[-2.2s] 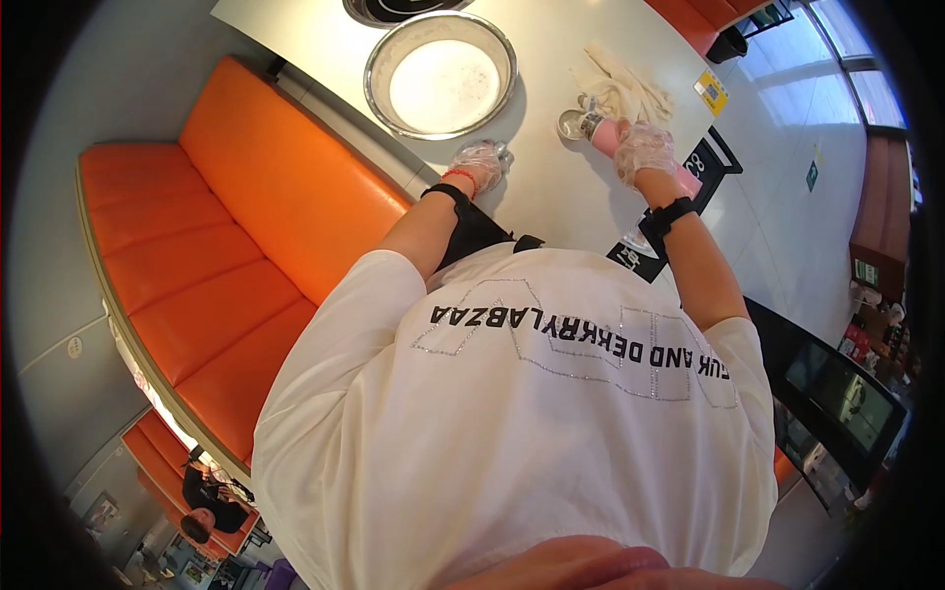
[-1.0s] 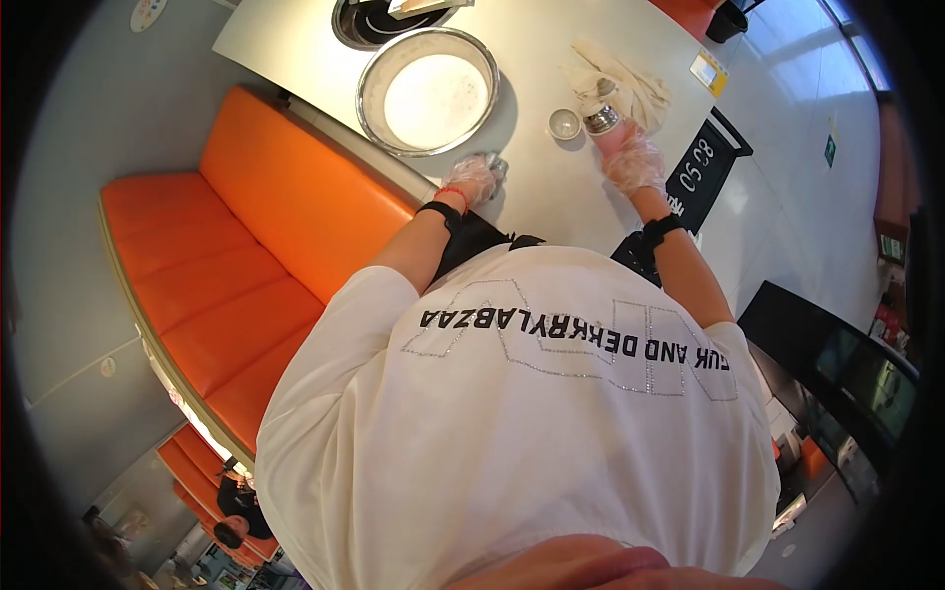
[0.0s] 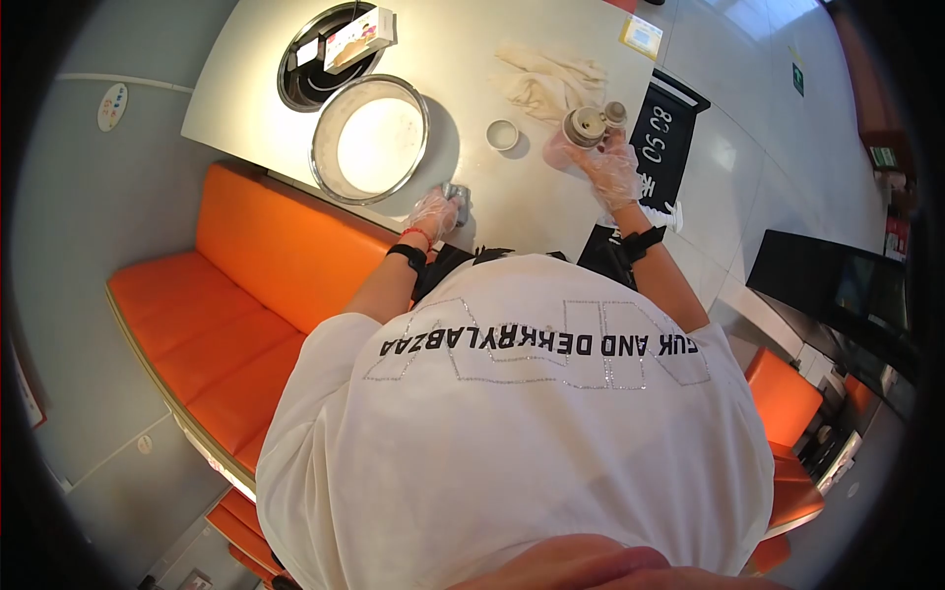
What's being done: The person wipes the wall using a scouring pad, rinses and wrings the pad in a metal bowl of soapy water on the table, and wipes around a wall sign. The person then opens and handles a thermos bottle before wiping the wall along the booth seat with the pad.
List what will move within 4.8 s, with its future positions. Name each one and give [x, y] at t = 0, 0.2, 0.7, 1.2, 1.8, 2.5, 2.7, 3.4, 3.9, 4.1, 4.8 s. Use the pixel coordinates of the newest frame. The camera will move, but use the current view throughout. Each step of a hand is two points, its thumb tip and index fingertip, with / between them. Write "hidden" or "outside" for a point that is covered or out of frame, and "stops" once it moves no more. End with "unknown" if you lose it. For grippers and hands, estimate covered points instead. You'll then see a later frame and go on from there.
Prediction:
pink thermos bottle: [571, 139] [571, 137] [572, 138] [571, 138] [547, 121] stops
gray scouring pad: [456, 204] [457, 204] [456, 211] [452, 212] [447, 217] [463, 211] [510, 212] [569, 196] [483, 167] [445, 187] [538, 243]
left hand: [458, 198]/[443, 194] [458, 201]/[444, 196] [456, 207]/[441, 200] [453, 207]/[438, 204] [447, 213]/[439, 208] [469, 207]/[461, 202] [511, 214]/[508, 200] [461, 224]/[448, 222] [446, 223]/[423, 210] [444, 217]/[418, 204] [378, 178]/[390, 176]
right hand: [563, 150]/[601, 119] [573, 143]/[609, 105] [582, 140]/[601, 98] [579, 139]/[591, 100] [552, 122]/[560, 81] [559, 173]/[582, 138] [536, 228]/[552, 185] [574, 206]/[570, 190] [489, 179]/[485, 166] [457, 193]/[456, 185] [554, 246]/[538, 237]

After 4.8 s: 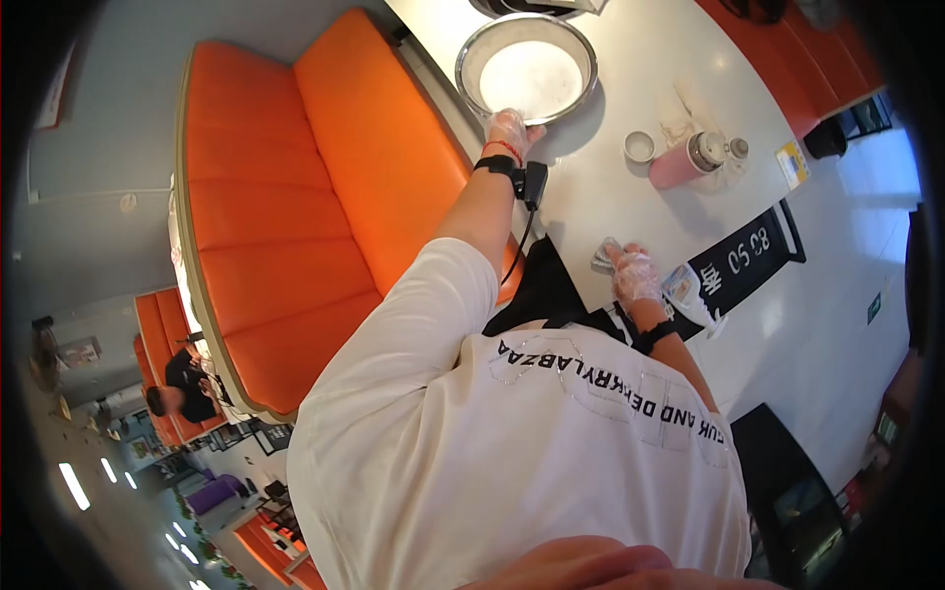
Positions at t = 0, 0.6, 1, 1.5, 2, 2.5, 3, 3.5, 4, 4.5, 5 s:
gray scouring pad: [608, 255] [563, 221] [525, 157] [566, 296] [522, 358] [503, 385] [439, 420] [423, 473] [425, 479] [435, 469] [448, 452]
metal bowl of soapy water: [526, 71] [454, 174] [393, 285] [362, 331] [407, 385] [421, 416] [399, 416] [380, 433] [405, 434] [417, 430] [423, 429]
left hand: [514, 102]/[523, 109] [433, 231]/[443, 235] [390, 332]/[399, 333] [355, 358]/[365, 362] [394, 406]/[400, 406] [409, 434]/[413, 437] [387, 432]/[392, 436] [364, 444]/[371, 448] [385, 442]/[386, 448] [398, 445]/[400, 447] [403, 451]/[405, 445]
right hand: [620, 267]/[611, 250] [579, 221]/[567, 207] [542, 159]/[531, 143] [561, 294]/[567, 275] [517, 372]/[536, 341] [499, 398]/[515, 367] [440, 434]/[444, 407] [427, 481]/[424, 466] [431, 490]/[429, 473] [443, 478]/[439, 461] [449, 454]/[455, 444]

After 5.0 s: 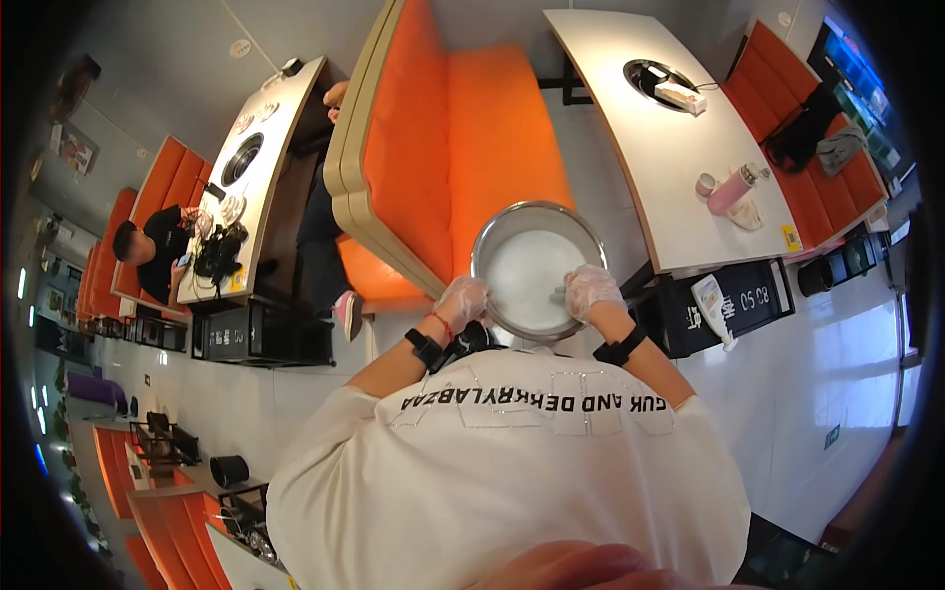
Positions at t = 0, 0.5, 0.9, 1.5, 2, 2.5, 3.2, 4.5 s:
gray scouring pad: [563, 295] [563, 299] [570, 295] [612, 266] [645, 225] [660, 180] [664, 132] [669, 125]
metal bowl of soapy water: [539, 271] [546, 271] [550, 274] [575, 254] [614, 212] [644, 164] [656, 143] [669, 127]
left hand: [483, 309]/[488, 304] [490, 308]/[493, 301] [494, 302]/[493, 298] [534, 268]/[532, 277] [579, 215]/[579, 222] [612, 160]/[610, 168] [635, 138]/[633, 140] [610, 63]/[609, 70]
right hand: [570, 290]/[572, 288] [578, 295]/[575, 289] [581, 294]/[579, 287] [619, 274]/[620, 259] [652, 233]/[655, 219] [664, 187]/[668, 177] [667, 131]/[671, 133] [666, 121]/[675, 128]

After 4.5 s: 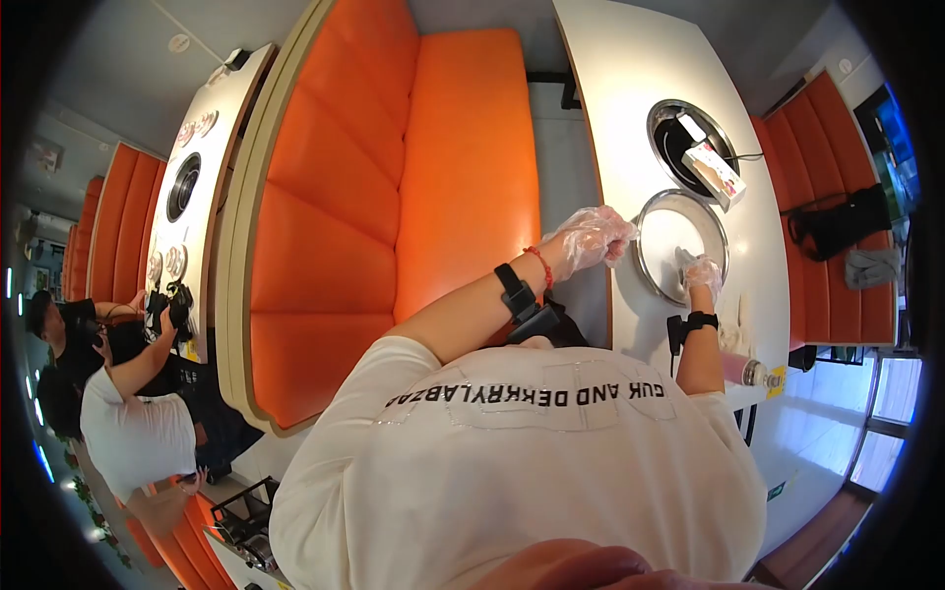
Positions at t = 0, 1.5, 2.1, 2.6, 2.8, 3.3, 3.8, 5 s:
gray scouring pad: [687, 263] hidden outside outside outside [467, 19] [493, 15] [477, 8]
left hand: [631, 226]/[625, 231] [636, 44]/[626, 47] outside outside outside outside outside [463, 51]/[452, 56]
right hand: [686, 258]/[693, 266] [701, 248]/[701, 256] [640, 1]/[633, 2] outside outside/[516, 1] [486, 20]/[487, 20] [497, 16]/[495, 16] [484, 6]/[481, 7]

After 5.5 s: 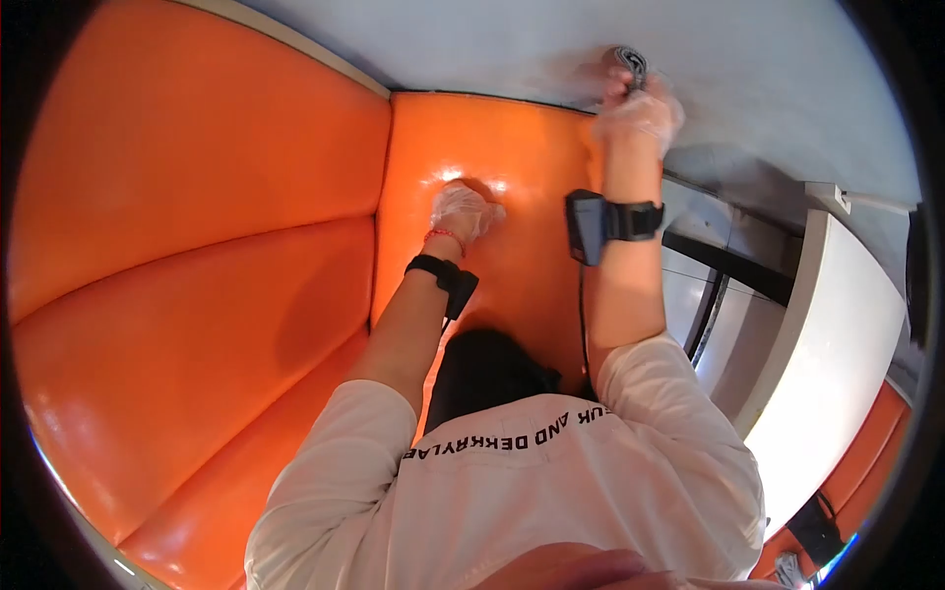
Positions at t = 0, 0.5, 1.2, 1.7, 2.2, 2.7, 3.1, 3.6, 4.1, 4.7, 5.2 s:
gray scouring pad: [631, 66] [615, 60] [612, 73] [632, 81] [599, 60] [657, 117] [619, 97] [591, 111] [605, 113] [666, 104] [609, 105]
right hand: [638, 76]/[622, 67] [638, 60]/[623, 60] [633, 71]/[615, 72] [631, 86]/[621, 81] [617, 56]/[604, 60] [661, 112]/[657, 114] [642, 91]/[648, 96] [584, 101]/[574, 100] [590, 107]/[613, 126] [681, 109]/[691, 110] [616, 126]/[631, 106]

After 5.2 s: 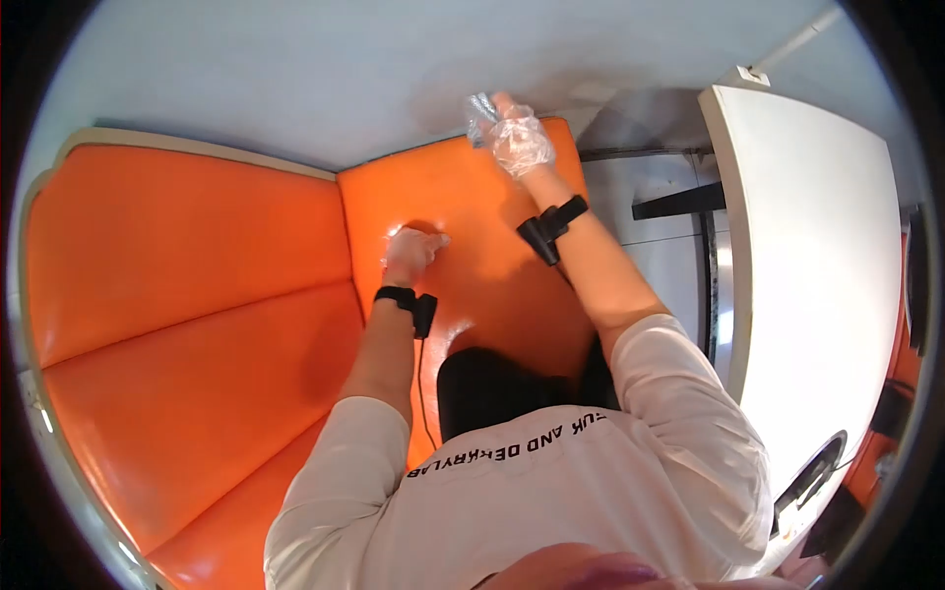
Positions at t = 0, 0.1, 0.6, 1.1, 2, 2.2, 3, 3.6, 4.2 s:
gray scouring pad: [483, 117] [494, 132] [612, 257] [462, 123] [602, 259] [586, 266] [586, 274] [586, 277] [585, 268]
left hand: [447, 240]/[423, 247] [448, 237]/[418, 239] [463, 260]/[455, 244] [373, 294]/[332, 266] [443, 284]/[424, 262] [446, 286]/[424, 265] [443, 284]/[434, 283] [443, 278]/[432, 281] [444, 285]/[431, 303]
right hand: [496, 130]/[503, 108] [494, 143]/[505, 122] [619, 266]/[618, 243] [467, 160]/[485, 68] [614, 269]/[605, 252] [598, 276]/[592, 252] [594, 280]/[592, 256] [593, 284]/[594, 258] [595, 279]/[599, 244]

